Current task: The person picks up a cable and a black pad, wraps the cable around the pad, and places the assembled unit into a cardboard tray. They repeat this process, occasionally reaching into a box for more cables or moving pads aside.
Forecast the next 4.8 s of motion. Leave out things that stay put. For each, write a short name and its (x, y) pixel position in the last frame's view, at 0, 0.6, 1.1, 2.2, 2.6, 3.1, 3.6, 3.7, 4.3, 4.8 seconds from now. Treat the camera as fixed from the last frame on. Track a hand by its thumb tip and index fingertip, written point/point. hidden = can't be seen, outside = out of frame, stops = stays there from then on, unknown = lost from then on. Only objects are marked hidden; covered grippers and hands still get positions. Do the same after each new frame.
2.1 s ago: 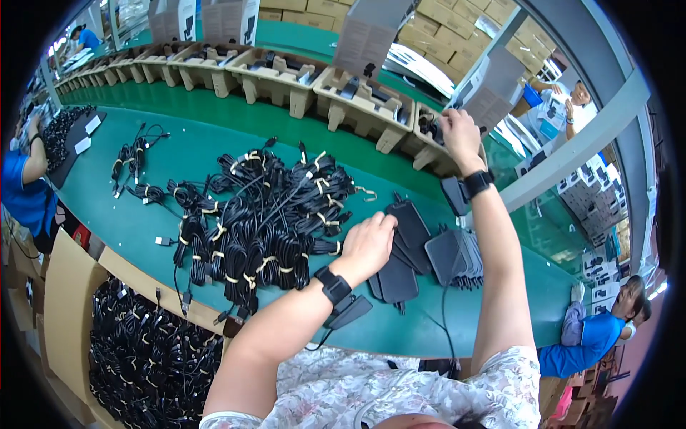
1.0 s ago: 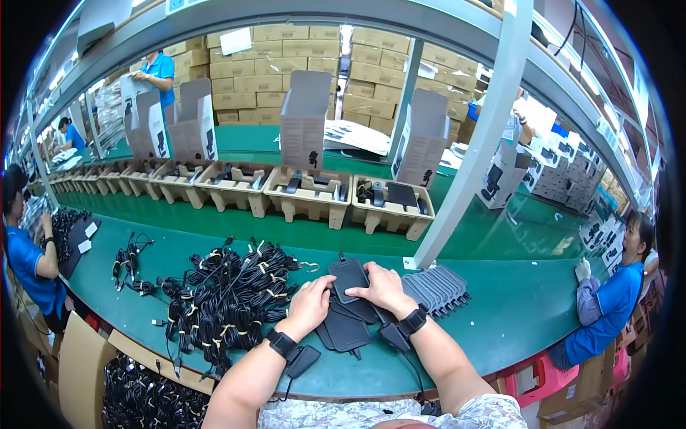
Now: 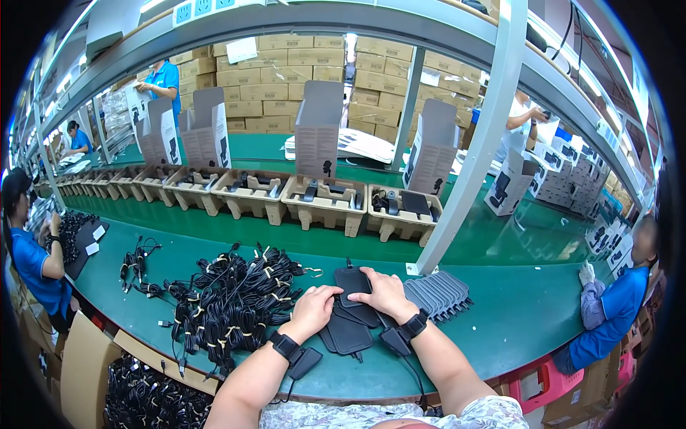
black pad: (353, 284) (352, 284) hidden (351, 284) (351, 284) (341, 281) (393, 188) (397, 176) (393, 189) hidden
left hand: (332, 300)/(341, 292) (333, 300)/(340, 292) (332, 301)/(339, 292) (330, 301)/(338, 291) (330, 301)/(340, 290) (326, 292)/(330, 269) (338, 297)/(338, 280) (339, 298)/(339, 282) (346, 294)/(346, 283) (351, 298)/(356, 288)

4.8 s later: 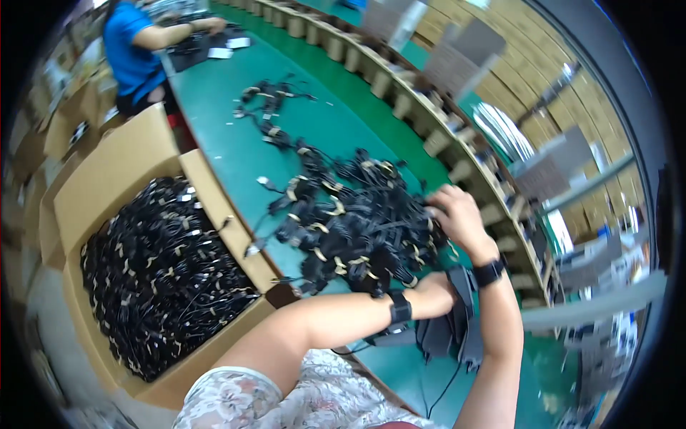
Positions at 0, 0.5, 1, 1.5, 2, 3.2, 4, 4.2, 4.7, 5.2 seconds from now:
coiled black cable: (431, 214) (427, 210) (516, 223) (486, 271) (444, 303) (531, 242) (519, 227) (518, 226) (536, 241) (537, 252)
left hand: (451, 293)/(460, 288) (455, 286)/(464, 282) (470, 275)/(477, 255) (476, 273)/(480, 272) (469, 292)/(456, 314) (452, 295)/(451, 291) (436, 292)/(441, 287) (435, 288)/(439, 284) (443, 291)/(446, 289) (446, 291)/(450, 290)
right hand: (431, 211)/(431, 198) (427, 214)/(431, 195) (513, 227)/(514, 215) (496, 282)/(500, 265) (462, 308)/(473, 284) (536, 234)/(544, 238) (528, 222)/(527, 227) (527, 226)/(525, 230) (527, 245)/(532, 243) (475, 315)/(496, 303)

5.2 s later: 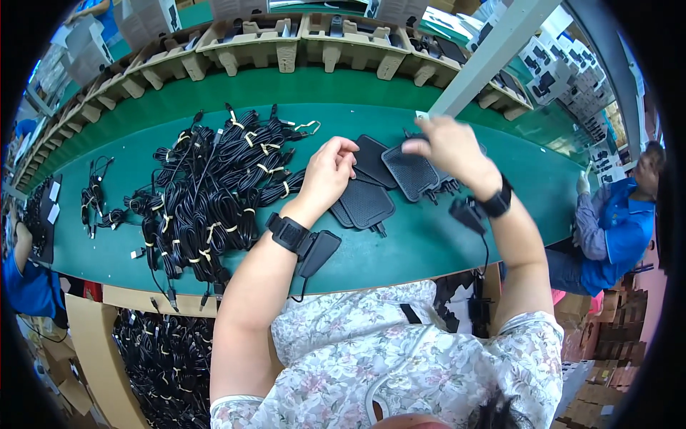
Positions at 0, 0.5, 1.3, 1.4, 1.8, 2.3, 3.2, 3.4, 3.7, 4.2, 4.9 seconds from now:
black pad: (408, 169) (387, 180) (350, 127) (370, 149) (390, 130) (395, 81) hidden hidden hidden hidden hidden
coiled black cable: hidden hidden hidden hidden hidden hidden hidden hidden (261, 129) (343, 42) (374, 115)
left hand: (351, 157)/(354, 152) (365, 167)/(359, 151) (324, 137)/(337, 146) (354, 154)/(364, 166) (375, 156)/(386, 157) (375, 152)/(376, 150) (379, 149)/(377, 149) (375, 149)/(375, 150) (384, 160)/(388, 166) (374, 138)/(367, 125) (369, 132)/(385, 130)
right hand: (403, 149)/(414, 121) (388, 192)/(400, 146) (371, 140)/(354, 132) (360, 153)/(344, 147) (398, 140)/(397, 148) (411, 89)/(422, 102) (408, 34)/(412, 31) (294, 74)/(289, 69) (266, 136)/(259, 121) (337, 59)/(342, 47) (374, 119)/(373, 99)

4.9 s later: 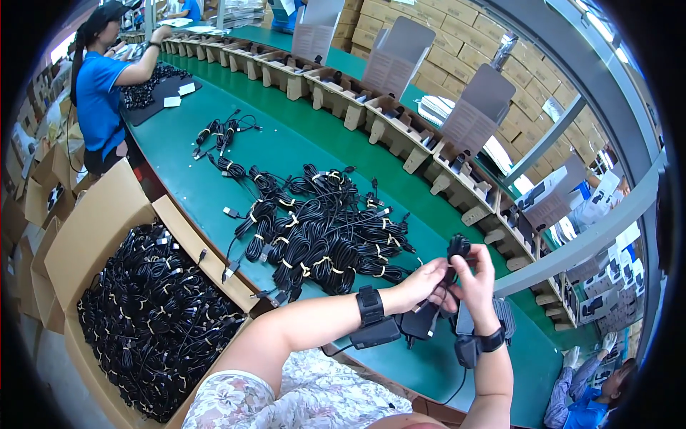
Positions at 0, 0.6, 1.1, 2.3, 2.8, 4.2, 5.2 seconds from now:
black pad: (472, 308) (472, 308) (472, 308) (472, 308) (472, 308) (472, 308) (448, 263)
coiled black cable: (457, 255) (471, 242) (516, 214) (516, 221) (516, 219) hidden hidden
left hand: (446, 264)/(455, 269) (432, 262)/(428, 243) (423, 267)/(425, 248) (420, 270)/(424, 260) (417, 269)/(424, 263) (415, 265)/(420, 260) (433, 280)/(434, 271)
right hand: (456, 259)/(464, 245) (472, 251)/(474, 238) (526, 203)/(527, 206) (529, 206)/(529, 207) (520, 211)/(521, 214) (472, 263)/(487, 254) (467, 259)/(469, 252)

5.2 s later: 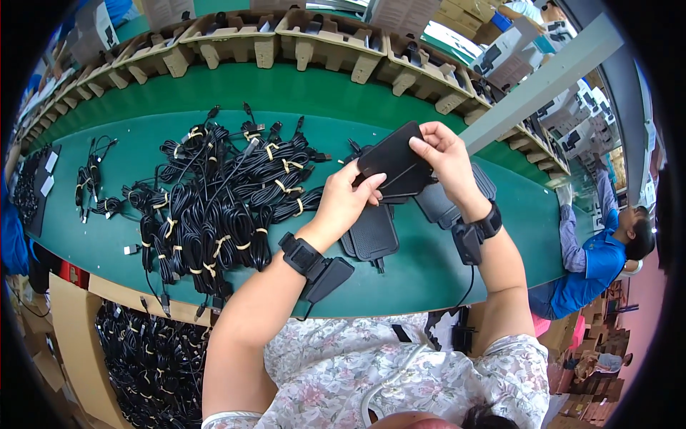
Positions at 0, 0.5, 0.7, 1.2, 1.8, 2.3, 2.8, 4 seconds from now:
black pad: (390, 154) (465, 56) (466, 56) (457, 53) (457, 68) (452, 65) hidden hidden
black pad: (407, 179) (385, 169) stops
left hand: (382, 183)/(379, 170) (373, 187)/(368, 169) (373, 189)/(368, 171) (369, 188)/(366, 170) (370, 187)/(371, 171) (366, 191)/(368, 177) (372, 187)/(375, 174) (372, 172)/(372, 152)
right hand: (412, 139)/(411, 129) (481, 47)/(478, 39) (478, 48)/(476, 38) (465, 45)/(465, 38) (458, 66)/(465, 68) (447, 61)/(459, 64) (444, 56)/(452, 55) (424, 139)/(424, 131)

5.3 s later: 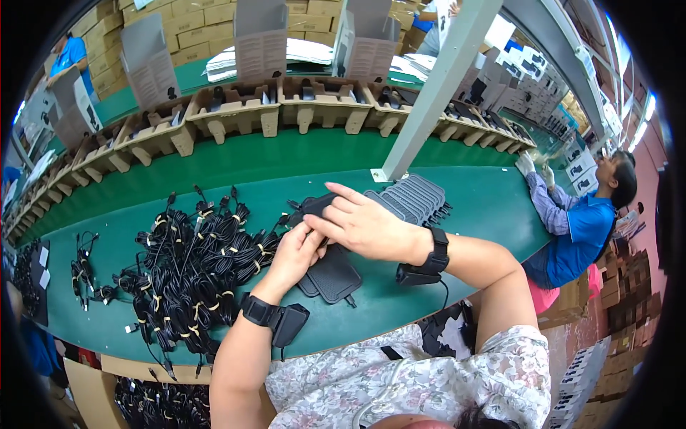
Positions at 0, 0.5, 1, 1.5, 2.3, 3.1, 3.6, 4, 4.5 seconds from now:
black pad: (318, 208) (318, 208) (318, 208) (318, 208) (317, 213) (454, 96) (370, 83) stops
coiled black cable: (324, 238) (365, 74) (312, 84) (304, 80) (329, 89) (329, 89) (329, 89) (329, 89) hidden
left hand: (321, 226)/(324, 232) (311, 222)/(305, 214) (315, 227)/(306, 216) (316, 232)/(308, 220) (305, 232)/(301, 217) (290, 232)/(293, 224) (287, 234)/(295, 229) (287, 228)/(293, 222) (232, 215)/(225, 208)
right hand: (338, 236)/(312, 220) (368, 75)/(369, 70) (314, 72)/(319, 72) (303, 84)/(310, 84) (331, 228)/(313, 191) (460, 101)/(461, 101) (378, 78)/(379, 81) (398, 93)/(400, 83) (500, 121)/(495, 119)

